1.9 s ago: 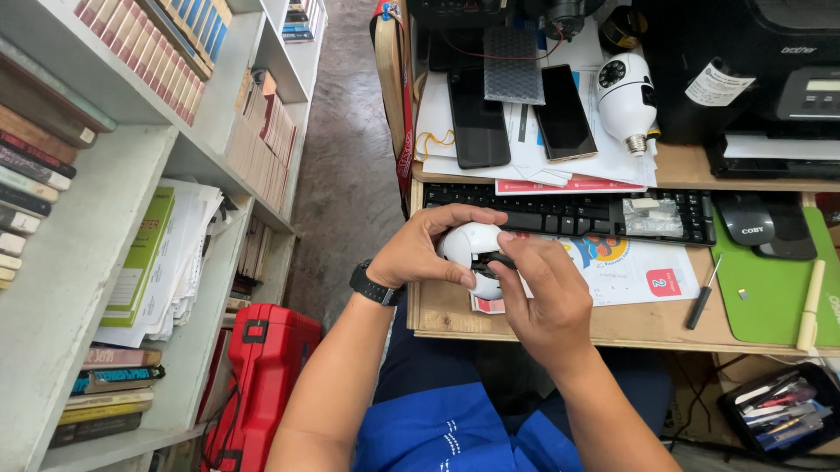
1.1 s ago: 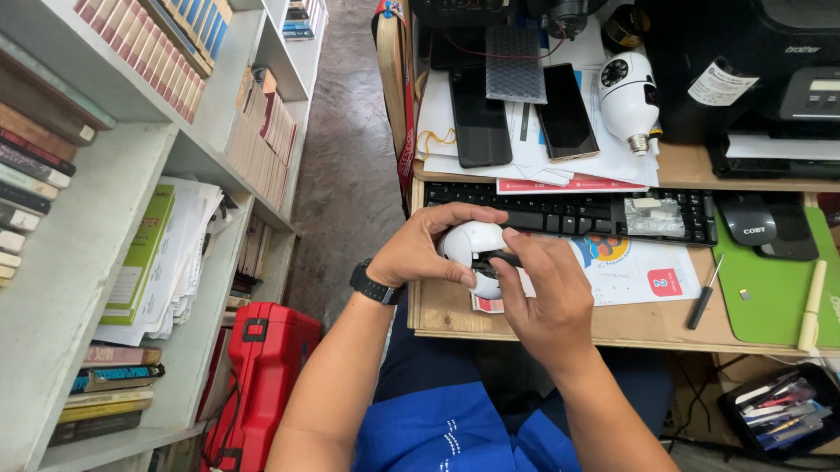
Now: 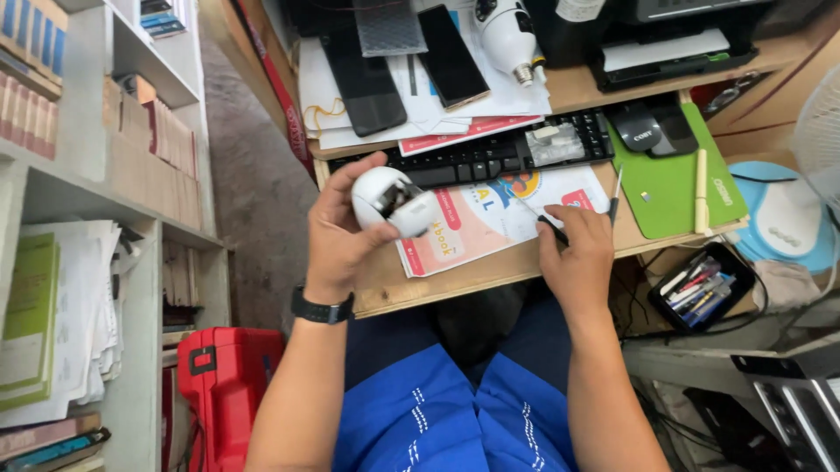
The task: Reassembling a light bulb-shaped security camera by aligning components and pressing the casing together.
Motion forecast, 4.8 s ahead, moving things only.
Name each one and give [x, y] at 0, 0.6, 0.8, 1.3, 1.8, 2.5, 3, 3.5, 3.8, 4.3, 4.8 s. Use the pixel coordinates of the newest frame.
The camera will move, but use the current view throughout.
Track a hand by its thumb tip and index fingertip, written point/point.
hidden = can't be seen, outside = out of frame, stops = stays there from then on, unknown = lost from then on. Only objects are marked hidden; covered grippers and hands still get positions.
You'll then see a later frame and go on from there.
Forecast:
white bulb-shaped security camera: [392, 203] [421, 219] [420, 217] [411, 212] [401, 215] [401, 207] [402, 204] [399, 198] [393, 202] [408, 200] [398, 174]
black-handled screwdriver: [550, 227] [539, 240] stops
left hand: [401, 238]/[370, 163] [443, 265]/[405, 188] [439, 260]/[398, 183] [431, 253]/[391, 178] [432, 254]/[391, 181] [437, 245]/[392, 174] [431, 232]/[389, 165] [426, 221]/[383, 157] [412, 224]/[375, 155] [406, 219]/[410, 156] [393, 205]/[328, 138]
right hand: [543, 222]/[547, 208] [446, 254]/[469, 197] [450, 248]/[477, 193] [434, 236]/[440, 185] [434, 234]/[412, 200] [427, 213]/[412, 177] [432, 211]/[419, 176] [426, 205]/[413, 164] [407, 217]/[394, 165] [425, 237]/[426, 172] [419, 228]/[446, 173]

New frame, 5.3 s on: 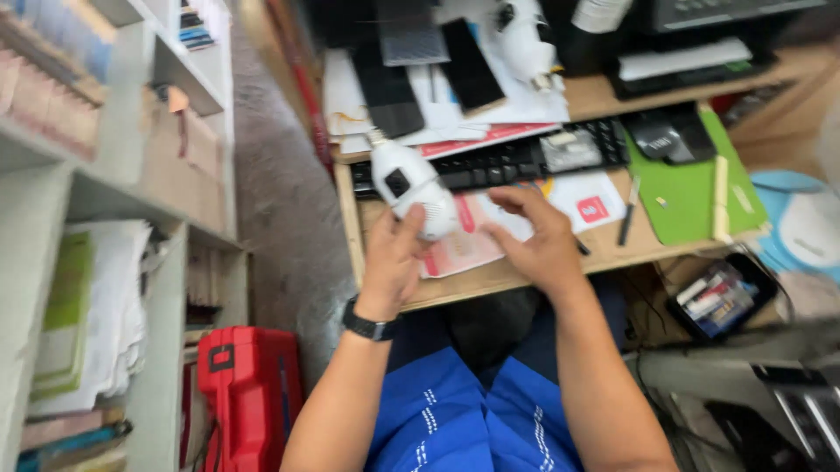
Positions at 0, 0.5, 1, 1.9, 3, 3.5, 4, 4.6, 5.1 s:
white bulb-shaped security camera: [411, 187] [408, 189] [403, 190] [397, 191] [396, 195] [400, 193] [399, 192] [398, 193] [390, 193]
black-handled screwdriver: [580, 245] [581, 219] [495, 228] [422, 250] [396, 254] [398, 246] [400, 251] [410, 252] [405, 248]
left hand: [421, 205]/[422, 196] [426, 209]/[422, 188] [407, 207]/[409, 192] [408, 207]/[401, 188] [411, 205]/[407, 195] [414, 204]/[410, 196] [411, 203]/[407, 193] [414, 206]/[406, 193] [404, 206]/[395, 192]
right hand: [483, 227]/[492, 194] [576, 224]/[569, 212] [526, 217]/[554, 184] [475, 230]/[478, 214] [430, 238]/[430, 221] [442, 224]/[426, 204] [441, 227]/[427, 200] [437, 235]/[435, 220] [423, 228]/[423, 214]

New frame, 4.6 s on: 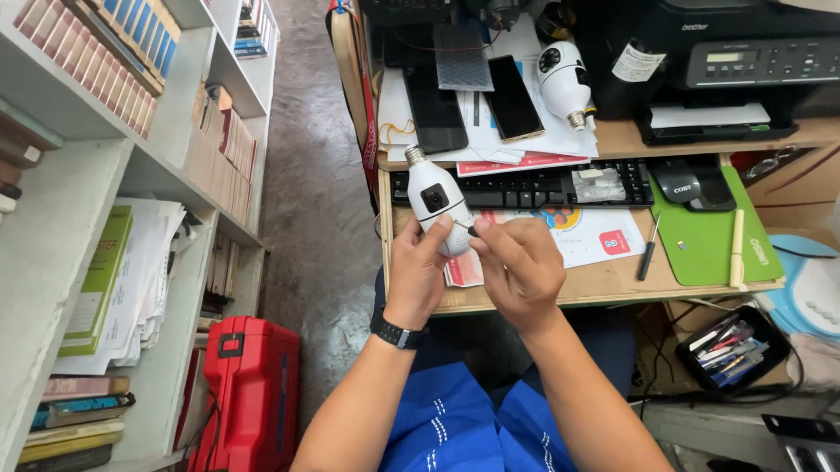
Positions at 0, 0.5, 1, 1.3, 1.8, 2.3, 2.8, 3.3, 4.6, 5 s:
white bulb-shaped security camera: [437, 202] [429, 201] [435, 200] [420, 204] [444, 204] [468, 201] [475, 198] [479, 200] [490, 206] [497, 206]
black-handled screwdriver: [474, 232] [470, 230] [478, 230] [546, 220] [526, 244] [519, 243] [522, 241] [521, 240] [498, 293] [493, 299]
left hand: [451, 215]/[443, 204] [442, 214]/[432, 201] [447, 214]/[434, 200] [422, 211]/[419, 198] [449, 223]/[438, 196] [464, 208]/[453, 172] [483, 212]/[463, 168] [493, 220]/[473, 164] [490, 229]/[490, 175] [506, 242]/[503, 174]
right hand: [477, 238]/[479, 222] [464, 230]/[468, 216] [466, 229]/[476, 210] [534, 220]/[538, 206] [479, 256]/[495, 207] [473, 255]/[501, 202] [474, 256]/[511, 201] [478, 262]/[510, 208] [545, 232]/[492, 221] [541, 222]/[478, 237]

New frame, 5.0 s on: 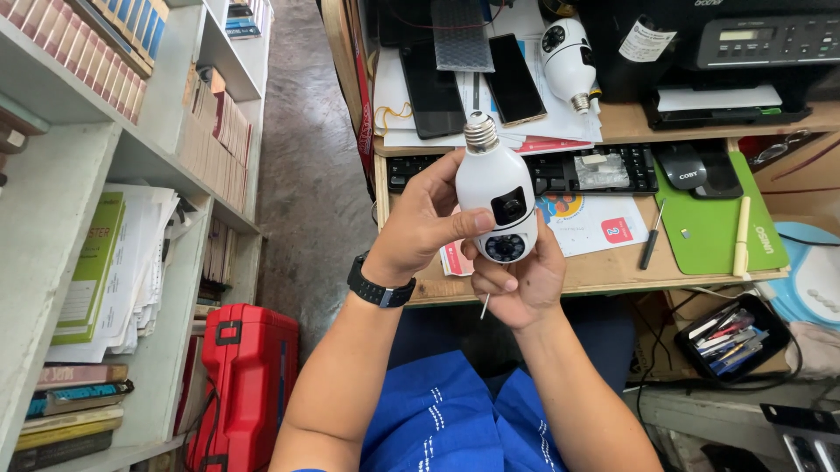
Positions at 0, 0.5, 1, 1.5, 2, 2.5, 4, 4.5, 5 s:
white bulb-shaped security camera: [496, 193] [486, 185] [474, 184] [480, 189] [489, 194] [490, 192] [469, 189] [478, 197] [468, 190]
black-handled screwdriver: [491, 288] [495, 266] [517, 234] [485, 282] [486, 284] [488, 291] [487, 282] [489, 289] [498, 256]
left hand: [505, 230]/[502, 159] [498, 209]/[485, 141] [498, 204]/[464, 146] [502, 214]/[479, 157] [502, 223]/[496, 161] [499, 219]/[497, 165] [483, 195]/[463, 159] [503, 210]/[487, 163] [487, 191]/[469, 162]
right hand: [541, 209]/[476, 225] [536, 205]/[473, 211] [481, 239]/[510, 198] [511, 243]/[494, 221] [549, 215]/[473, 231] [544, 210]/[462, 238] [502, 226]/[489, 217] [534, 208]/[466, 239] [483, 232]/[478, 218]

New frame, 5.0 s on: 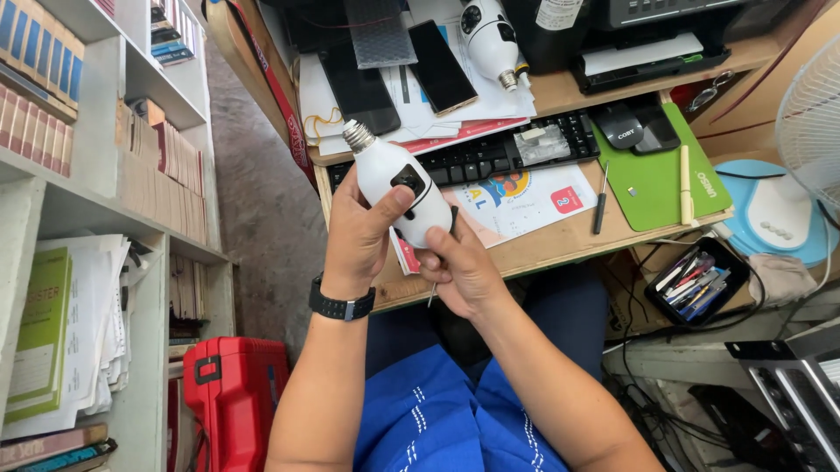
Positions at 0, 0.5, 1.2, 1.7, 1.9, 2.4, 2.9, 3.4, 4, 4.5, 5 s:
white bulb-shaped security camera: [402, 189] [404, 189] [363, 234] [381, 242] [376, 241] [376, 240] [374, 237] [392, 228] [405, 228] [431, 224] [418, 231]
black-handled screwdriver: [444, 249] [455, 233] [521, 209] [465, 241] [442, 251] [460, 246] [490, 224] [495, 216] [498, 217] [502, 215] [467, 205]
left hand: [417, 187]/[397, 160] [395, 192]/[395, 169] [321, 228]/[372, 213] [347, 236]/[398, 231] [341, 234]/[395, 230] [343, 231]/[394, 226] [364, 249]/[371, 211] [406, 242]/[372, 206] [421, 243]/[386, 202] [443, 249]/[409, 198] [402, 258]/[387, 218]
right hand: [424, 228]/[421, 214] [405, 240]/[450, 191] [523, 207]/[516, 186] [474, 241]/[502, 216] [452, 252]/[485, 222] [469, 246]/[500, 226] [487, 226]/[504, 224] [465, 241]/[457, 239] [497, 217]/[497, 218] [514, 210]/[516, 208] [471, 215]/[470, 214]

